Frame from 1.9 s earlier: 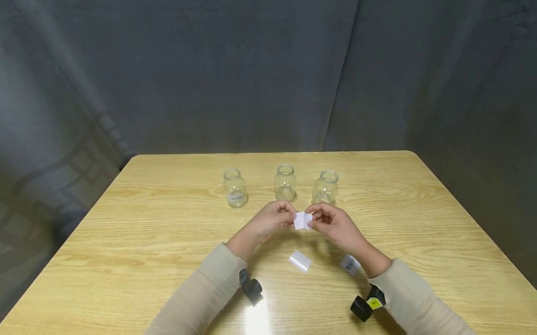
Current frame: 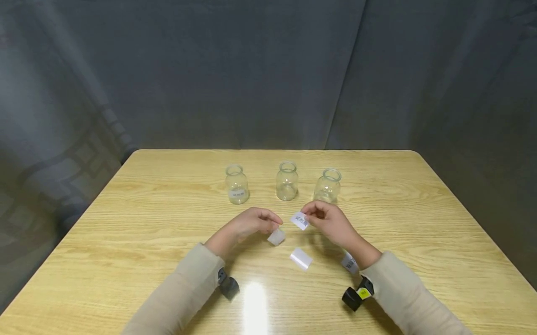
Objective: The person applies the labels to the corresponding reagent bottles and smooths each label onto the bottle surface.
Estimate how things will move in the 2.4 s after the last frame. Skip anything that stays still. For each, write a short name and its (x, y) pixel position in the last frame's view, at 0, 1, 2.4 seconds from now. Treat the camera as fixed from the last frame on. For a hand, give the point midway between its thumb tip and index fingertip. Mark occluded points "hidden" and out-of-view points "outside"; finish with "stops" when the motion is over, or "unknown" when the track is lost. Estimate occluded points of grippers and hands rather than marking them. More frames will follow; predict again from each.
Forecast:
white printed label: (300, 221) (293, 210) (287, 194)
white label backing paper: (277, 236) (282, 248) (282, 248)
left hand: (282, 227) (289, 210) (284, 193)
right hand: (307, 217) (302, 209) (299, 193)

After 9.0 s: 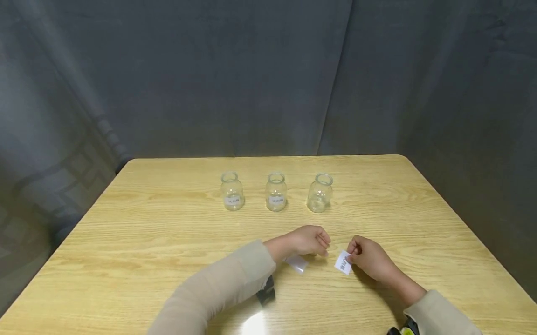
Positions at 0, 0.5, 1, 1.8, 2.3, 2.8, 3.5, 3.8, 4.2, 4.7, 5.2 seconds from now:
white printed label: (344, 262) (336, 235) (328, 225) (328, 214) (327, 222) (327, 226) (325, 228) stops
left hand: (334, 252) (336, 235) (330, 219) (322, 217) (321, 217) (320, 221) (322, 225) (321, 223) (321, 224) stops
right hand: (354, 258) (346, 230) (335, 221) (334, 211) (331, 217) (331, 220) (328, 222) stops

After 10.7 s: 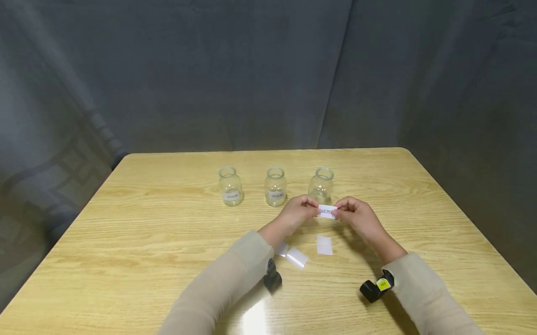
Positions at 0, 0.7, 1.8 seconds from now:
white printed label: (327, 211) (324, 200) (322, 197)
left hand: (324, 211) (321, 202) (320, 199)
right hand: (337, 212) (335, 200) (334, 197)

